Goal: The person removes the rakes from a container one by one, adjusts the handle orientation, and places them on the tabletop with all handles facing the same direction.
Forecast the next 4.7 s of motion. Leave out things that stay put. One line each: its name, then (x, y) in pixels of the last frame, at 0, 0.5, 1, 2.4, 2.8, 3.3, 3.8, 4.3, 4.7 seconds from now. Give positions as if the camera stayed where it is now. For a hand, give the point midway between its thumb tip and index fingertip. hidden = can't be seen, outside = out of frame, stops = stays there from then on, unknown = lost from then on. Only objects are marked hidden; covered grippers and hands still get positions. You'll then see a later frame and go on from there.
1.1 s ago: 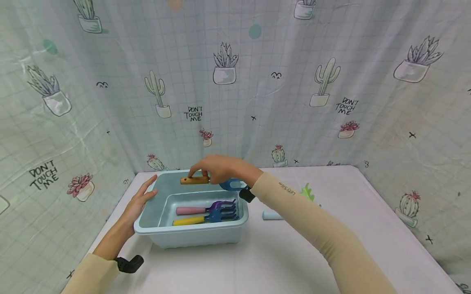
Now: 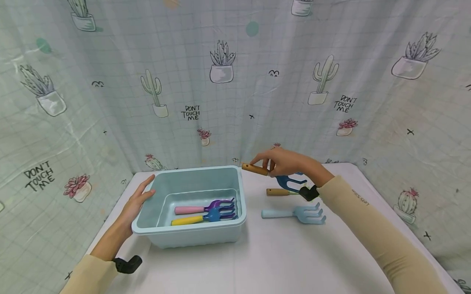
blue rake with wooden handle: (274, 175) (292, 192) (295, 212) (298, 236) (297, 236) (295, 237) (296, 238) (297, 232) (297, 232)
right hand: (258, 171) (275, 188) (280, 209) (284, 234) (283, 234) (283, 236) (283, 237) (279, 218) (269, 196)

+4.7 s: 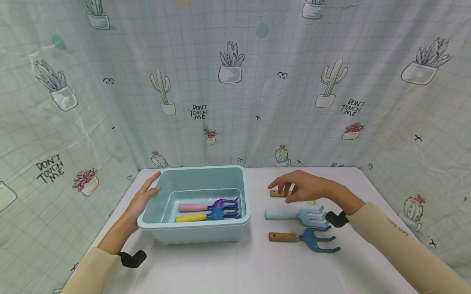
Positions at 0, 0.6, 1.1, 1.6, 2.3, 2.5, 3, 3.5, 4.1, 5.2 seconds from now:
purple rake with pink handle: (210, 207) (210, 207) (210, 207) (210, 207) (210, 207) (209, 207) (207, 203) (202, 198) (199, 194) (212, 170)
right hand: (274, 196) (221, 172) (191, 182) (185, 196) (189, 207) (190, 208) (188, 204) (180, 199) (176, 194) (188, 165)

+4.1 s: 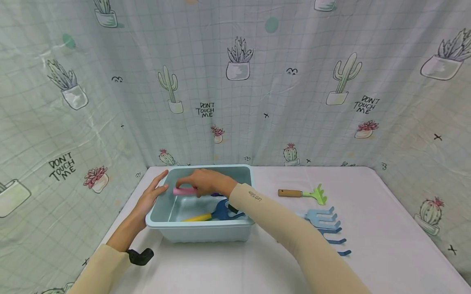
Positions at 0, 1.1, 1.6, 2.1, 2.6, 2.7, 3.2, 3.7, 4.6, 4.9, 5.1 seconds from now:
purple rake with pink handle: (206, 193) (220, 170) (238, 164) (264, 167) (283, 168) (286, 169) (312, 173) (333, 177) (366, 193) (365, 202) (365, 203)
right hand: (184, 192) (195, 165) (213, 157) (240, 161) (260, 163) (264, 164) (287, 169) (310, 174) (344, 192) (344, 200) (344, 202)

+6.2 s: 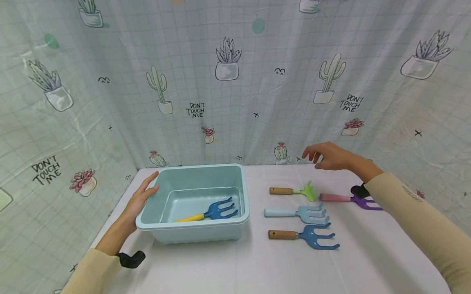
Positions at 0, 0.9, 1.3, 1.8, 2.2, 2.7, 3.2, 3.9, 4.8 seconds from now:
blue rake with yellow handle: (206, 215) (206, 215) (206, 215) (206, 215) (206, 215) (206, 215) (207, 215) (204, 201) (200, 188)
right hand: (307, 164) (234, 161) (203, 177) (196, 192) (198, 203) (203, 212) (207, 213) (200, 205) (195, 191)

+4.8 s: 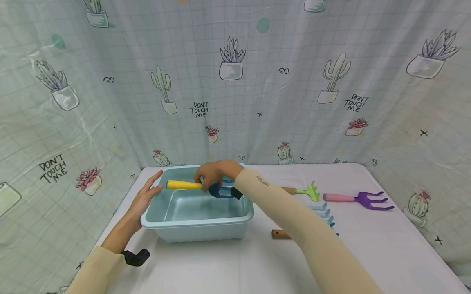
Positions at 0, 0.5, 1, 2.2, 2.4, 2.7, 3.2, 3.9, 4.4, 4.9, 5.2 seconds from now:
blue rake with yellow handle: (204, 187) (210, 177) (224, 170) (279, 170) (288, 172) (301, 176) (325, 181) (367, 199) (378, 212) (374, 221) (372, 221)
right hand: (199, 190) (205, 181) (220, 174) (272, 174) (279, 175) (290, 178) (314, 184) (355, 202) (368, 213) (363, 221) (362, 222)

